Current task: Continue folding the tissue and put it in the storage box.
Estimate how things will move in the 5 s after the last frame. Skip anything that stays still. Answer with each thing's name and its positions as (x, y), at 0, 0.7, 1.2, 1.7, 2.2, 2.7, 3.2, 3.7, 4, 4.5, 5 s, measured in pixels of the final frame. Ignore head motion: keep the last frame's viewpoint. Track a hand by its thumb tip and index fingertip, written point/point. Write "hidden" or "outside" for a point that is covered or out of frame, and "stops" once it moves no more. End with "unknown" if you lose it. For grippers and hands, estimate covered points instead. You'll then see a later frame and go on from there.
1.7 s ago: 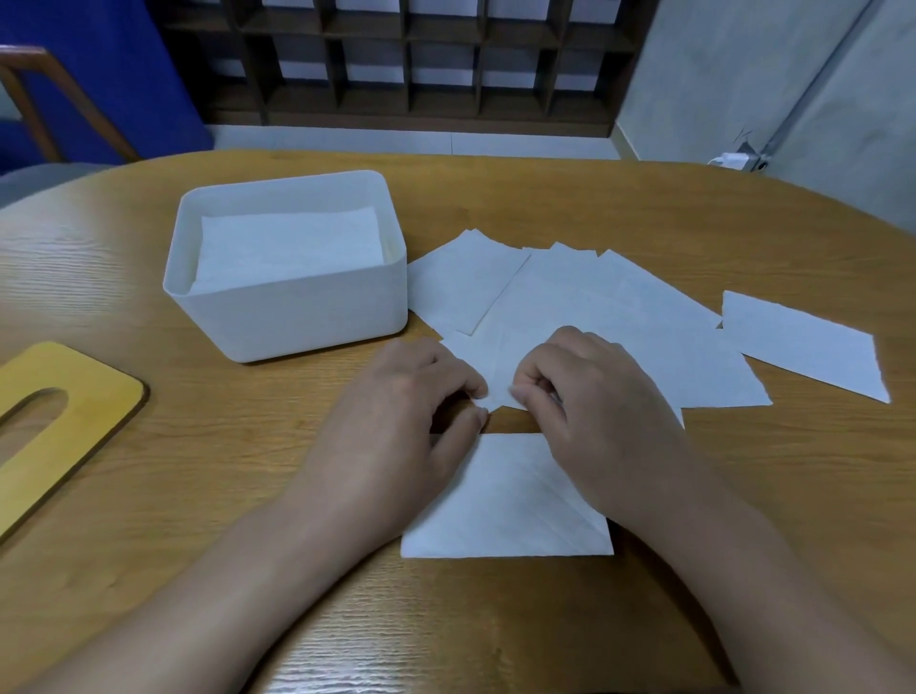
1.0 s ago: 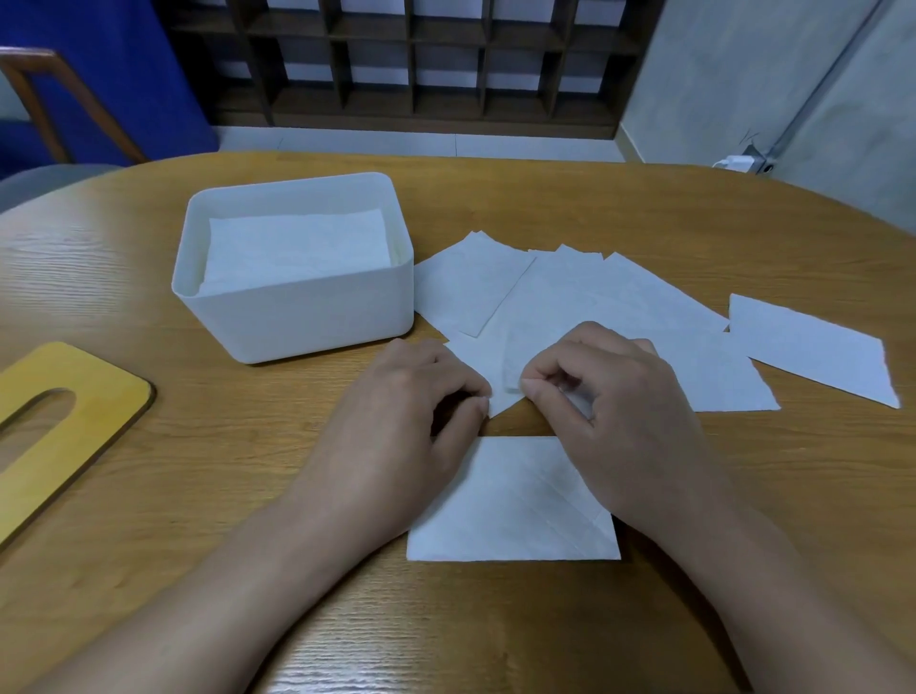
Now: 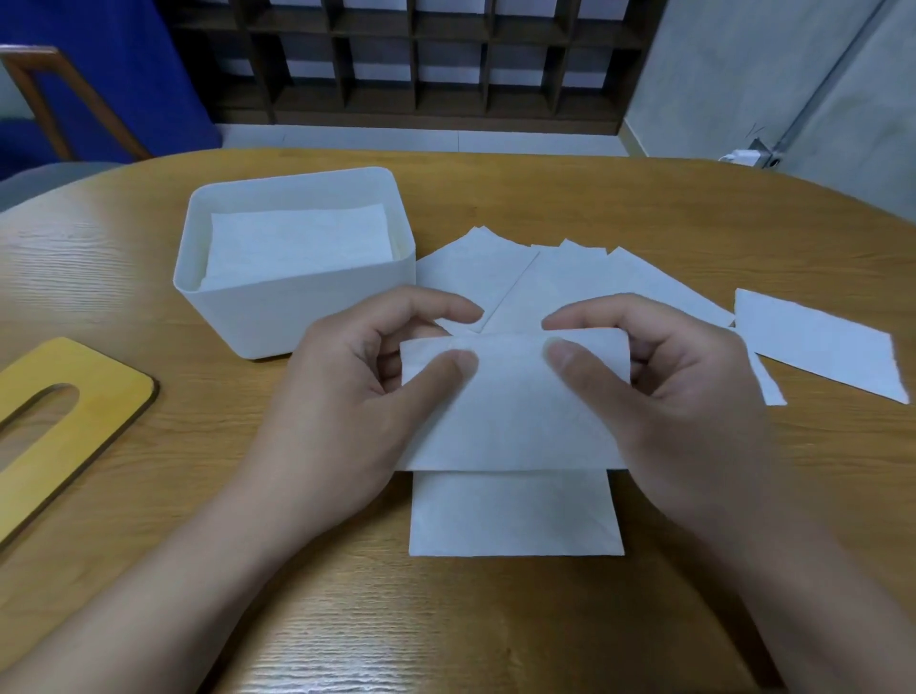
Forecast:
white tissue: (512, 401) (515, 496) (511, 496) (502, 384) (481, 389) (483, 394) (489, 386) (452, 329) (290, 194) (285, 236) (303, 238)
left hand: (458, 360)/(469, 331) (483, 473)/(493, 428) (506, 504)/(477, 424) (466, 394)/(441, 389) (452, 392)/(428, 364) (446, 416)/(420, 392) (441, 394)/(426, 343) (376, 323)/(324, 236) (214, 221)/(216, 199) (208, 224)/(219, 227) (317, 243)/(328, 236)
right hand: (561, 350)/(551, 340) (537, 459)/(561, 450) (521, 487)/(524, 419) (538, 377)/(545, 368) (511, 391)/(521, 366) (514, 405)/(520, 374) (528, 387)/(530, 374) (549, 335)/(590, 294) (411, 186)/(410, 173) (359, 220)/(354, 218) (396, 206)/(395, 195)

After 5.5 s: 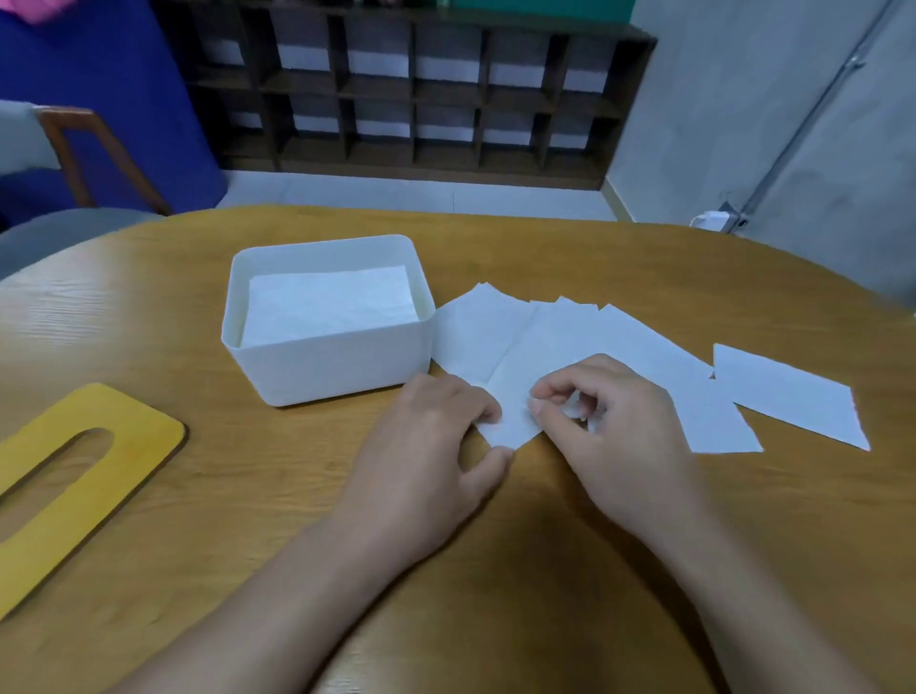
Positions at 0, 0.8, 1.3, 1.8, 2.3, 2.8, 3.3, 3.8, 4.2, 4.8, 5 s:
white tissue: (532, 369) (554, 404) (540, 481) (530, 523) (533, 531) (538, 538) stops
white tissue: (478, 329) (478, 329) (478, 329) (478, 329) (478, 329) (492, 367) (493, 368) (505, 365) (527, 434) (548, 480) (541, 523)
left hand: (511, 447)/(501, 423) (496, 398)/(495, 407) (506, 434)/(492, 420) (492, 482)/(485, 466) (494, 482)/(513, 481) (474, 432)/(492, 427) (497, 454)/(498, 420) (494, 443)/(496, 405) (485, 401)/(476, 343) (489, 425)/(489, 436) (486, 459)/(481, 467)
right hand: (542, 408)/(540, 411) (593, 394)/(587, 404) (559, 439)/(557, 436) (541, 490)/(540, 467) (525, 428)/(523, 434) (581, 446)/(581, 465) (534, 415)/(541, 376) (525, 401)/(529, 385) (564, 415)/(582, 407) (587, 429)/(591, 422) (584, 477)/(587, 464)

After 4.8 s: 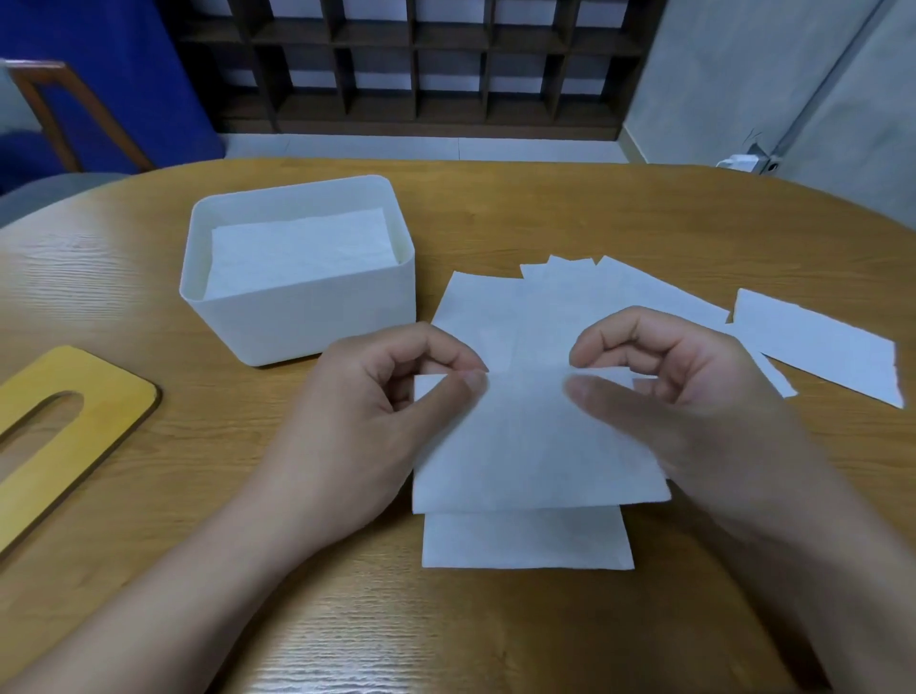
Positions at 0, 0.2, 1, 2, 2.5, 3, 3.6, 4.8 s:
white tissue: (532, 439) (524, 487) (526, 520) (526, 520) (526, 520) (526, 520) (526, 520) hidden
white tissue: (477, 315) (477, 315) (477, 315) (501, 300) (488, 346) (507, 386) (532, 454) (544, 545)
left hand: (469, 380)/(470, 393) (468, 418)/(463, 427) (468, 399)/(470, 386) (471, 330)/(445, 388) (445, 330)/(446, 247) (475, 359)/(472, 359) (479, 376)/(476, 388) (502, 487)/(482, 429)
right hand: (580, 383)/(585, 375) (578, 437)/(581, 423) (556, 408)/(561, 385) (549, 374)/(557, 372) (529, 396)/(536, 345) (560, 371)/(553, 373) (587, 387)/(585, 394) (571, 479)/(571, 444)

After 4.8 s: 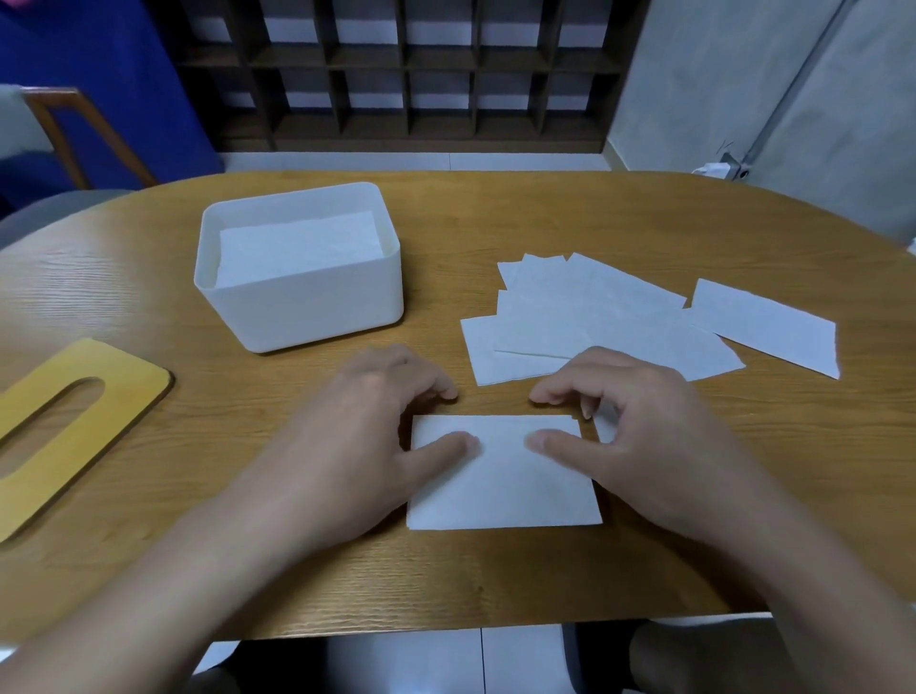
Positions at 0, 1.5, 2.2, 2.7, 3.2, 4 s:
white tissue: (502, 471) (462, 367) (462, 375) (443, 367) (375, 290) (287, 241)
left hand: (476, 443)/(460, 397) (432, 378)/(415, 358) (431, 390)/(431, 378) (422, 365)/(412, 344) (321, 291)/(258, 202) (210, 259)/(240, 258)
right hand: (537, 438)/(539, 409) (496, 359)/(500, 338) (496, 377)/(499, 357) (456, 364)/(450, 342) (435, 284)/(432, 249) (341, 229)/(345, 208)

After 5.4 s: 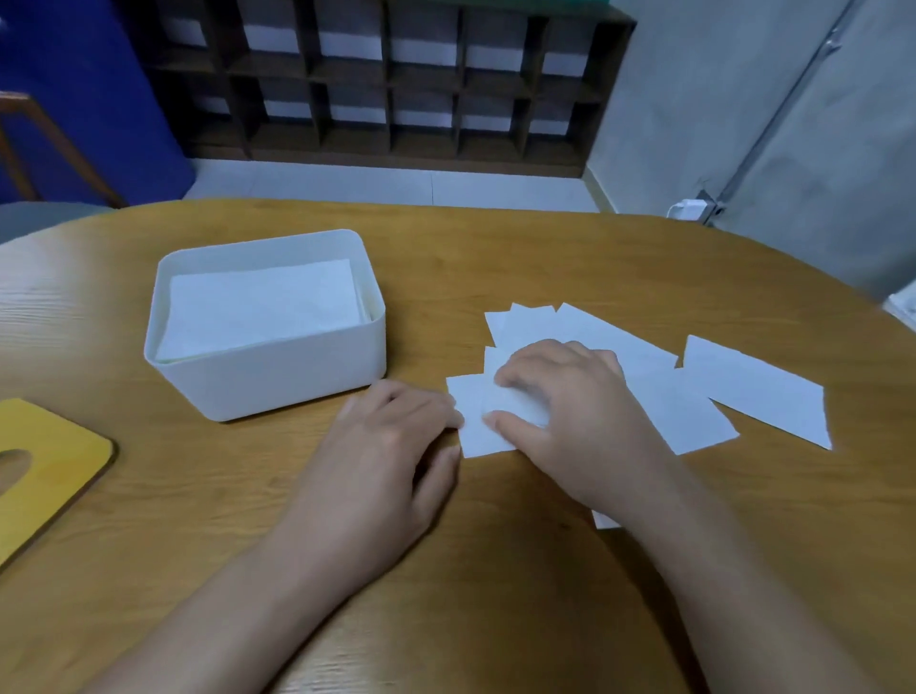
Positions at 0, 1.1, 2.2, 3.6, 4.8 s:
white tissue: (494, 412) (454, 424) (479, 551) (487, 567) (487, 567)
white tissue: (527, 329) (527, 329) (526, 360) (526, 358) (485, 412)
left hand: (452, 449)/(460, 429) (432, 375)/(434, 364) (459, 489)/(466, 461) (503, 488)/(494, 444) (445, 433)/(453, 426)
right hand: (491, 408)/(495, 387) (458, 458)/(458, 465) (533, 406)/(529, 397) (512, 403)/(526, 408) (472, 448)/(475, 419)

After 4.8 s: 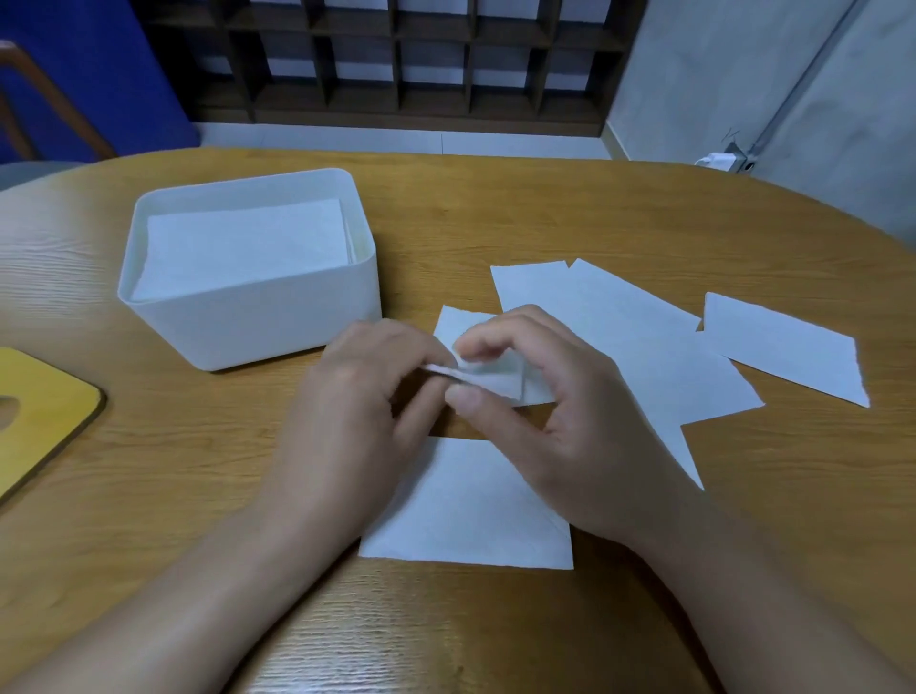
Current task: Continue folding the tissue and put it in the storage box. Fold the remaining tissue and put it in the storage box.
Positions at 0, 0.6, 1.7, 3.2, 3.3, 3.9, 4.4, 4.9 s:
white tissue: (479, 355) (456, 408) (459, 501) (459, 501) (459, 501) hidden hidden hidden
white tissue: (538, 386) hidden (481, 362) (441, 368) (445, 368) (465, 502) (465, 501) (452, 365)
left hand: (439, 382)/(447, 374) (418, 340)/(408, 304) (432, 378)/(445, 370) (410, 321)/(400, 289) (416, 323)/(399, 258) (428, 464)/(429, 416) (458, 507)/(424, 440) (411, 372)/(390, 359)
right hand: (465, 394)/(469, 364) (526, 373)/(514, 345) (496, 381)/(492, 397) (517, 337)/(502, 298) (518, 347)/(509, 307) (516, 453)/(527, 436) (487, 502)/(492, 437) (482, 370)/(501, 329)

